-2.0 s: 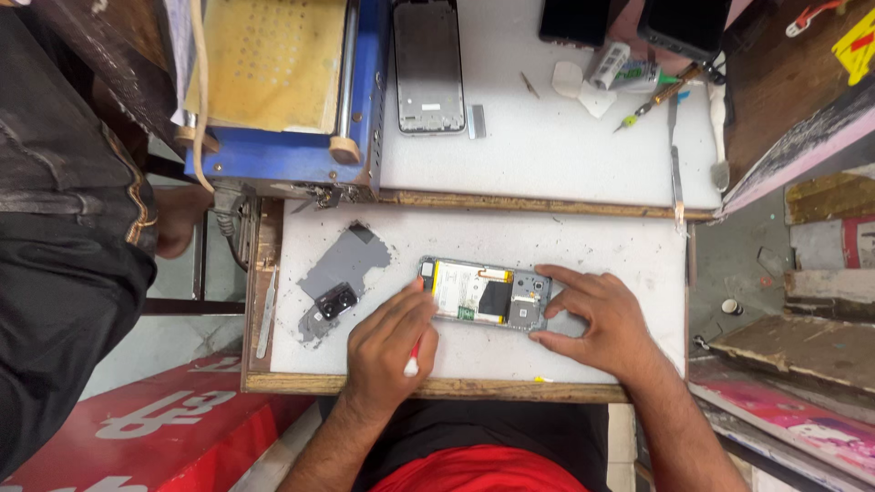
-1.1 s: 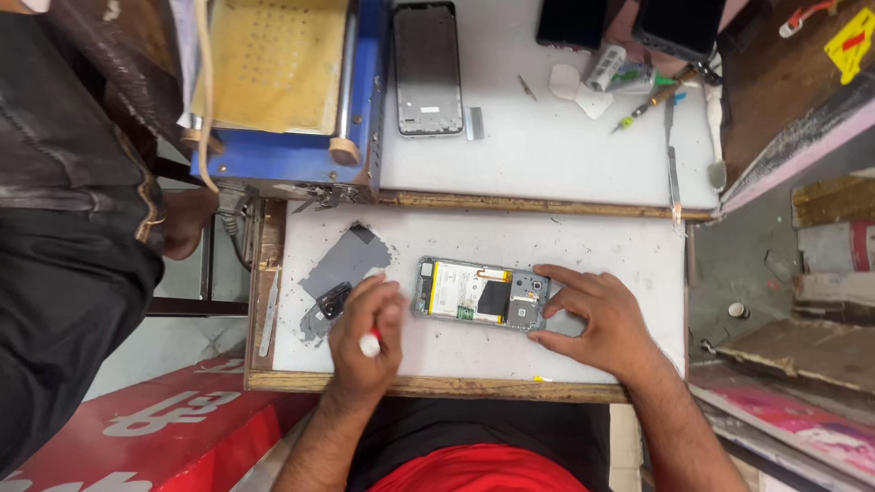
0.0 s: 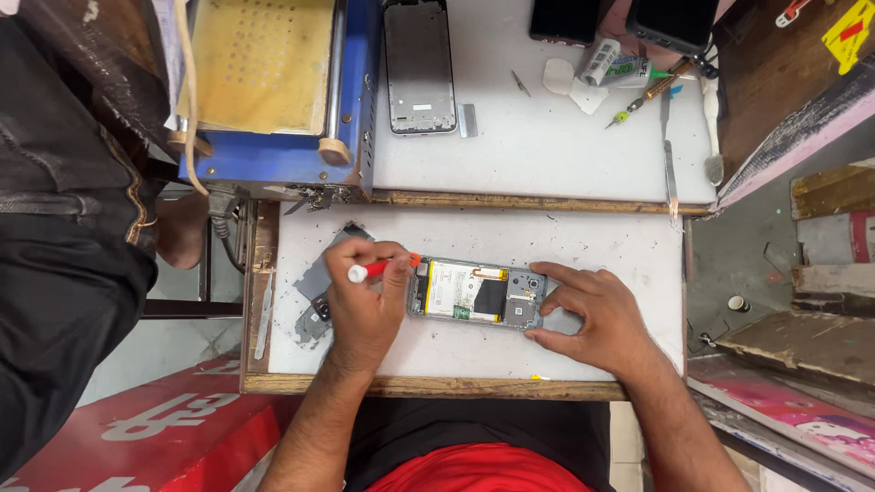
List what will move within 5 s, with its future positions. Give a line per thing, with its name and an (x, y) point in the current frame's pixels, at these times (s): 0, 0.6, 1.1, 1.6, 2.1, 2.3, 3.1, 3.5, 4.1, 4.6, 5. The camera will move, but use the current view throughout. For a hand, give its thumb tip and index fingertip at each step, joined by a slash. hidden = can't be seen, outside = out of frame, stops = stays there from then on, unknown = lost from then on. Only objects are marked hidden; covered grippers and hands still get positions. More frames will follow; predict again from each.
red and white screwdriver: (381, 268) (384, 260) (409, 263) (404, 265) (301, 281) (304, 275) (317, 274) (325, 267) (339, 264) (356, 272) (277, 281)
left hand: (399, 257)/(370, 246) (402, 255)/(366, 228) (426, 264)/(413, 233) (423, 267)/(403, 242) (322, 276)/(258, 258) (323, 272)/(266, 254) (341, 269)/(280, 250) (324, 277)/(321, 250) (340, 271)/(325, 266) (363, 284)/(353, 267) (302, 279)/(224, 256)
right hand: (536, 338)/(551, 317) (536, 337)/(551, 316) (537, 332)/(537, 303) (521, 332)/(512, 295) (524, 335)/(518, 298) stops

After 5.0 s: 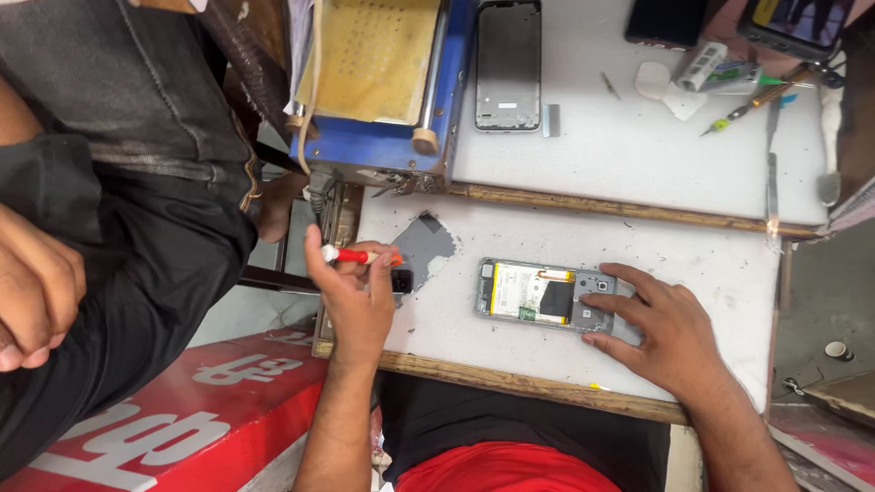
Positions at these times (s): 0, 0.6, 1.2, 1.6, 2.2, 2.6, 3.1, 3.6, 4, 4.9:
red and white screwdriver: (361, 257) (364, 254) (411, 240) (477, 88) (525, 31) (538, 27) (543, 34) (552, 44) (543, 91) (395, 262)
left hand: (382, 258)/(320, 228) (386, 251)/(326, 223) (455, 227)/(412, 216) (506, 121)/(463, 91) (526, 72)/(508, 12) (525, 69)/outside (527, 71)/(523, 28) (533, 69)/(531, 35) (535, 102)/(522, 76) (418, 266)/(367, 234)

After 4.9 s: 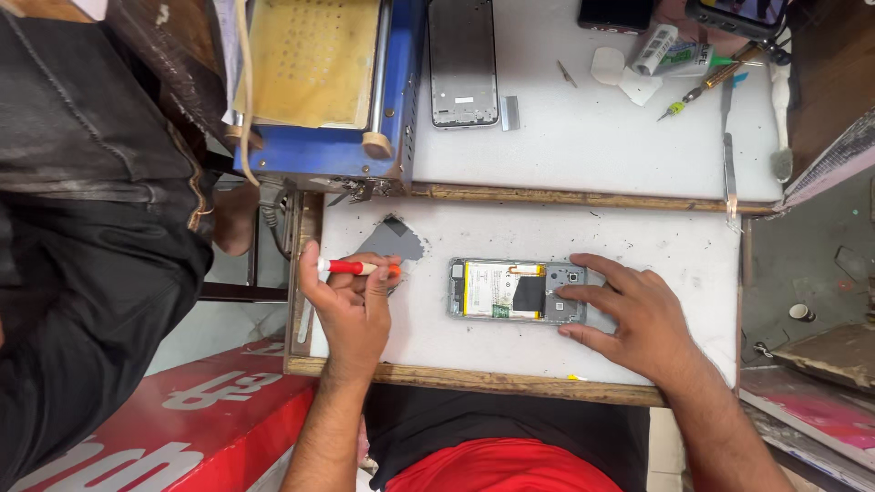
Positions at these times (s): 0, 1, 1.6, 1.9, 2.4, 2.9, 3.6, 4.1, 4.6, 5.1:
red and white screwdriver: (357, 268) (412, 243) (416, 246) (418, 247) (423, 258) (440, 282) (445, 277) (449, 267) (459, 269) hidden
left hand: (382, 270)/(323, 242) (441, 246)/(381, 210) (446, 252)/(386, 214) (446, 252)/(386, 215) (453, 266)/(392, 223) (474, 293)/(409, 253) (479, 280)/(431, 263) (476, 269)/(436, 251) (475, 279)/(476, 260) (476, 268)/(484, 238)
right hand: (565, 336)/(566, 295) (572, 343)/(587, 301) (570, 341)/(587, 298) (572, 339)/(583, 301) (491, 304)/(493, 271) (494, 303)/(492, 292) (497, 302)/(498, 271) (509, 299)/(502, 286) (513, 303)/(503, 290) (459, 431)/(446, 377)

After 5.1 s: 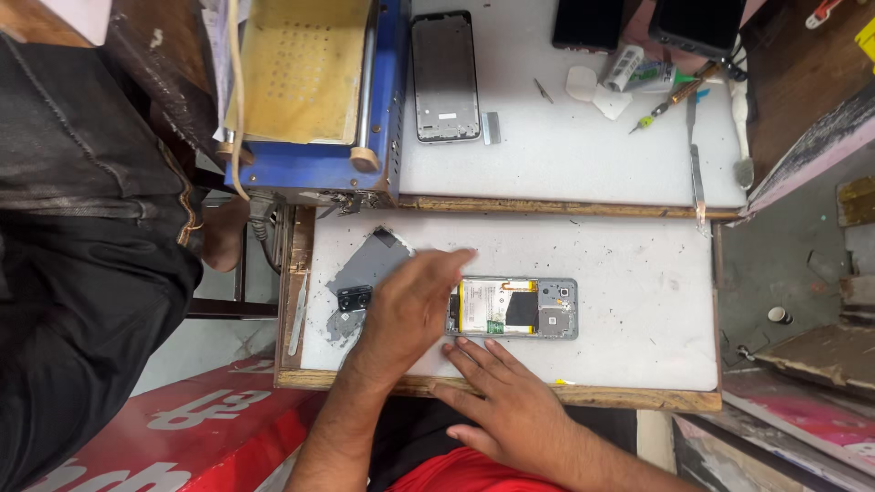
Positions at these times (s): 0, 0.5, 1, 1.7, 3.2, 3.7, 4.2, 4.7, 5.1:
red and white screwdriver: hidden hidden hidden hidden (404, 295) (301, 306) (317, 296) (394, 288) (395, 287)
small black camera cover: (355, 298) (355, 298) (355, 298) (355, 298) (423, 305) (422, 319) stops
left hand: (461, 276)/(468, 246) (462, 275)/(473, 240) (461, 278)/(476, 242) (468, 285)/(477, 249) (420, 302)/(404, 295) (321, 300)/(283, 280) (343, 293)/(275, 268) (426, 291)/(364, 258) (429, 289)/(364, 257)
right hand: (452, 437)/(437, 384) (453, 426)/(453, 370) (459, 408)/(464, 350) (464, 410)/(468, 349) (539, 334)/(550, 275) (545, 334)/(549, 289) (548, 332)/(556, 280) stops

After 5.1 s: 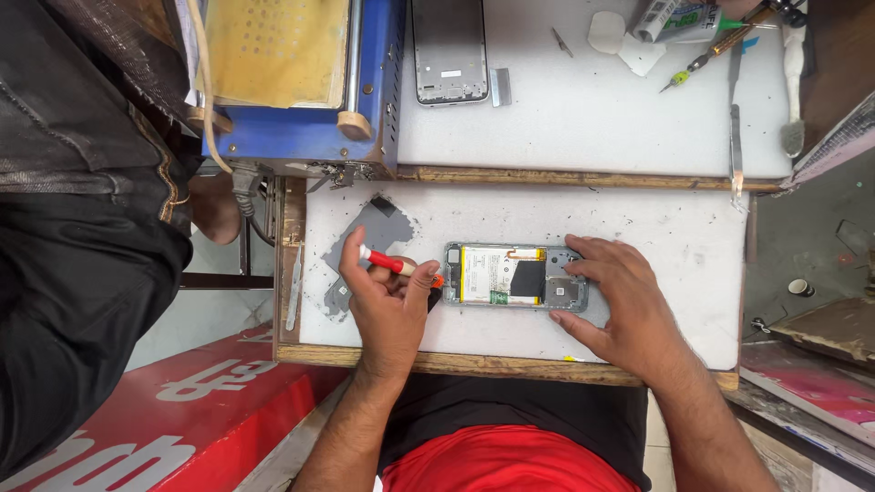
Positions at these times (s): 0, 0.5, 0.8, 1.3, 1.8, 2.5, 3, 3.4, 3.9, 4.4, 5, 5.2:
red and white screwdriver: (396, 265) (454, 296) hidden hidden hidden (395, 287) (308, 290) (314, 281) (320, 281) (395, 258) (405, 258) (406, 261)
left hand: (432, 268)/(364, 234) (455, 312)/(477, 298) (441, 305)/(451, 293) (439, 301)/(451, 280) (443, 304)/(461, 284) (409, 286)/(399, 276) (327, 284)/(265, 277) (331, 273)/(273, 263) (340, 277)/(280, 262) (423, 261)/(361, 230) (433, 260)/(375, 229) (436, 261)/(381, 235)
right hand: (556, 316)/(570, 266) (558, 317)/(569, 267) (558, 318)/(570, 268) (667, 258)/(660, 254) (640, 261)/(633, 257) (621, 264)/(619, 257) (612, 265)/(613, 256) (616, 266)/(614, 257) (614, 264)/(612, 257) (613, 264)/(613, 259) (614, 266)/(616, 260) (603, 268)/(603, 261)

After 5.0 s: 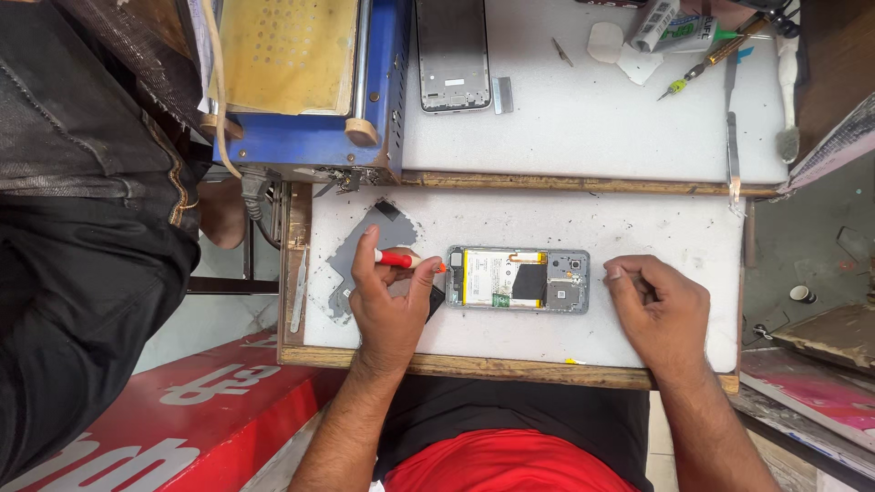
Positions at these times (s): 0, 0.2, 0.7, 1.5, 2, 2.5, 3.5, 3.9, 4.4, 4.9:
red and white screwdriver: (406, 261) (407, 264) (410, 268) (409, 269) hidden hidden (429, 272) (443, 274) hidden hidden
left hand: (433, 263)/(377, 232) (437, 264)/(382, 238) (438, 266)/(388, 244) (433, 267)/(383, 247) (446, 268)/(428, 250) (449, 277)/(443, 254) (442, 281)/(435, 258) (443, 280)/(449, 255) (438, 277)/(446, 256) (449, 282)/(463, 258)
right hand: (612, 269)/(615, 264) (601, 271)/(602, 264) (454, 323)/(451, 267) (459, 321)/(459, 286) (460, 316)/(459, 278) (464, 316)/(461, 282) (468, 316)/(462, 282) (465, 316)/(462, 283) stops

